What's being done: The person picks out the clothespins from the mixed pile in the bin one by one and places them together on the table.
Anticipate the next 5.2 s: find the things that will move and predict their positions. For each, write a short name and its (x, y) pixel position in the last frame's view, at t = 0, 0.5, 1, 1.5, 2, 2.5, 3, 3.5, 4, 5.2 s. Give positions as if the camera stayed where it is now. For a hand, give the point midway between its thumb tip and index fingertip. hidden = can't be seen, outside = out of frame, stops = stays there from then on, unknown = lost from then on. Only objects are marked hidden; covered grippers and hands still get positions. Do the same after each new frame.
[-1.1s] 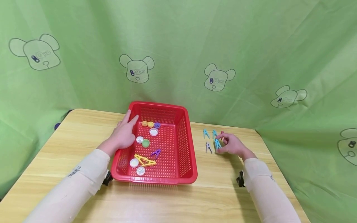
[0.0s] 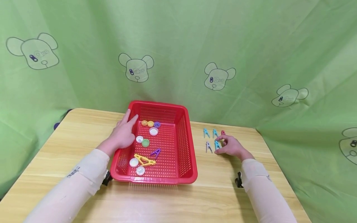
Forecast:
right hand: (223, 145) (225, 144) (218, 133) (204, 126) (190, 127) (178, 125) (167, 129) (165, 137) (166, 143) (162, 143)

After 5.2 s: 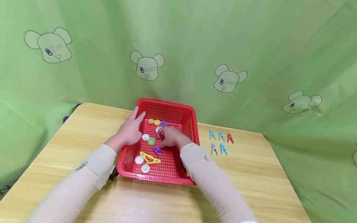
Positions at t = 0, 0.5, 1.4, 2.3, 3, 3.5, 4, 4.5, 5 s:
purple clothespin: (157, 151) (156, 151) (156, 150) (155, 148) (155, 142) (160, 137) (164, 130) (172, 128) (184, 126)
right hand: (168, 143) (166, 148) (165, 149) (164, 148) (165, 141) (170, 137) (174, 131) (182, 128) (194, 127)

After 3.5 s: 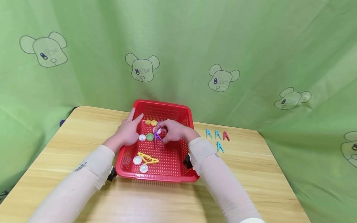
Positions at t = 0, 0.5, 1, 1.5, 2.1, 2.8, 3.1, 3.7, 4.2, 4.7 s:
purple clothespin: (157, 137) (161, 129) (168, 127) (180, 126) (193, 128) (209, 132) (214, 135) (223, 139) (228, 144) (229, 146)
right hand: (167, 137) (170, 130) (178, 127) (190, 126) (202, 128) (219, 133) (223, 136) (231, 141) (236, 144) (238, 146)

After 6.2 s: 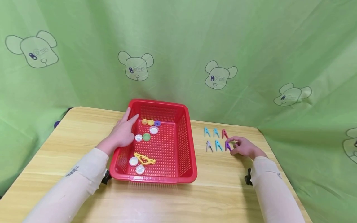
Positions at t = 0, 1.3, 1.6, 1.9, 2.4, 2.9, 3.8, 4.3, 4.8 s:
right hand: (236, 147) (233, 140) (229, 136) (221, 130) (205, 122) (188, 117) (164, 123) (155, 129) (153, 137)

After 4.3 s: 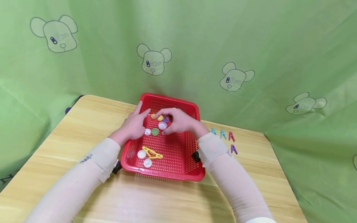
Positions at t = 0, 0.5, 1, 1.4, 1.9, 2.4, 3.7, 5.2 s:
yellow clothespin: (148, 151) (148, 151) (148, 151) (148, 151) (148, 151) (148, 151) (150, 145) (161, 134)
right hand: (167, 126) (164, 133) (164, 136) (161, 141) (159, 146) (158, 150) (160, 145) (171, 134)

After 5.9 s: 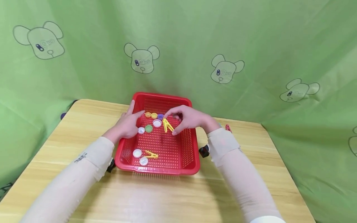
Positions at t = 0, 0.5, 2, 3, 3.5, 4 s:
yellow clothespin: (167, 125) (180, 126) (207, 136) (211, 148) (214, 152) (214, 156)
right hand: (177, 126) (190, 127) (216, 138) (220, 149) (222, 153) (223, 156)

